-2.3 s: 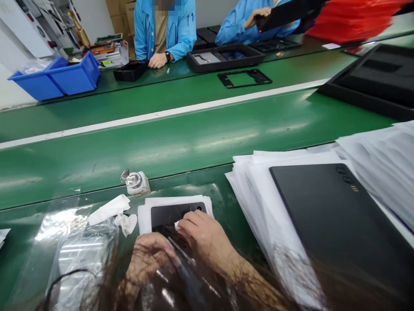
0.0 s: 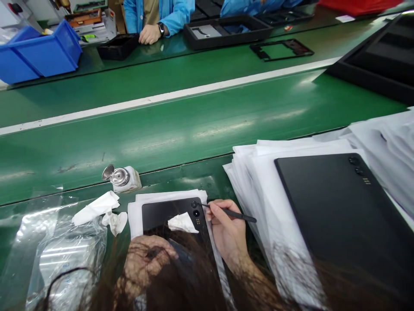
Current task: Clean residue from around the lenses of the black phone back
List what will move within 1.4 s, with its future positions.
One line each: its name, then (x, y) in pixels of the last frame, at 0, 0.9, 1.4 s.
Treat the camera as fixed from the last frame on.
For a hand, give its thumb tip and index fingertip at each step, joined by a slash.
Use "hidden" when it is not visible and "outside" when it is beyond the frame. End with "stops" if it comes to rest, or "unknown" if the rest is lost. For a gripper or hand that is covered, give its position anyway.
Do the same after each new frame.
black tweezers: (231, 213) (231, 242) (233, 220)
clear plastic film sheet: (182, 256) (182, 265) (183, 257)
right hand: (211, 204)/(217, 209) (203, 251)/(211, 252) (212, 213)/(220, 217)

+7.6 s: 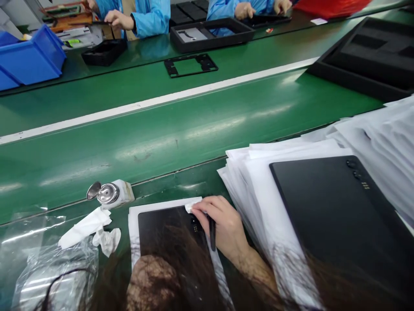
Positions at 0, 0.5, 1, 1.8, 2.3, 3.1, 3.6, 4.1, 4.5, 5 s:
small folded white wipe: (190, 207) (162, 219) (165, 220) stops
black tweezers: (212, 230) (224, 245) (243, 269) (244, 248) (228, 218) (238, 223) (233, 251) (234, 254) (237, 254) (235, 257)
clear plastic film sheet: hidden hidden (170, 282) (175, 278) (177, 272) (176, 275) (178, 278) stops
right hand: (196, 204)/(193, 209) (167, 218)/(165, 226) (210, 279)/(217, 275) (211, 244)/(220, 246) (200, 210)/(209, 215) (216, 220)/(223, 222) (212, 275)/(220, 265) (213, 275)/(219, 266) (216, 271)/(221, 266) (214, 278)/(220, 270)

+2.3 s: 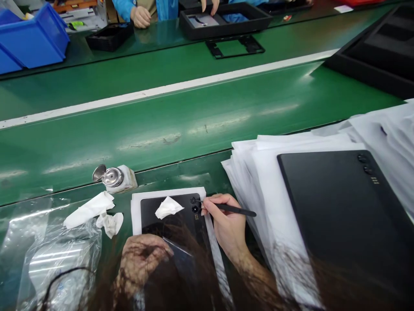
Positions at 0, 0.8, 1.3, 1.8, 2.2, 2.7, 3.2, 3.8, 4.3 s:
black tweezers: (230, 208) (241, 212) (234, 238) (235, 241) (239, 240) (236, 243) (238, 244) (235, 213) (230, 214)
right hand: (203, 200)/(211, 205) (219, 209)/(225, 211) (212, 258)/(220, 250) (214, 258)/(219, 251) (216, 255)/(221, 251) (215, 260)/(220, 255) (214, 259)/(221, 255) (211, 205)/(217, 212) (205, 205)/(210, 212)

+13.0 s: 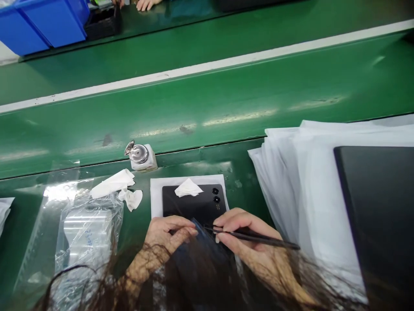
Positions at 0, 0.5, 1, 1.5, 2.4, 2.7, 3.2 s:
black tweezers: (254, 238) (244, 229) (266, 217) (259, 203) (267, 223) (254, 233) (254, 235)
right hand: (218, 228)/(222, 231) (210, 222)/(219, 229) (229, 206)/(238, 212) (227, 190)/(236, 198) (229, 210)/(237, 214) (217, 227)/(224, 233) (220, 234)/(225, 237)

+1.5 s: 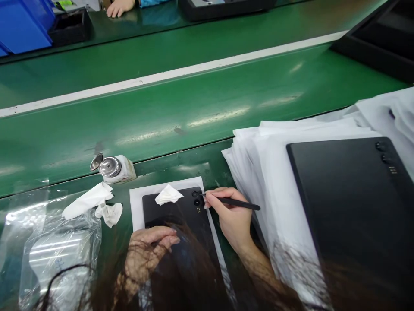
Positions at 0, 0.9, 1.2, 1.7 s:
black tweezers: (232, 201) (239, 220) (227, 232) (229, 233)
right hand: (204, 192)/(213, 199) (206, 212)/(213, 215) (195, 232)/(202, 237) (199, 238)/(204, 240)

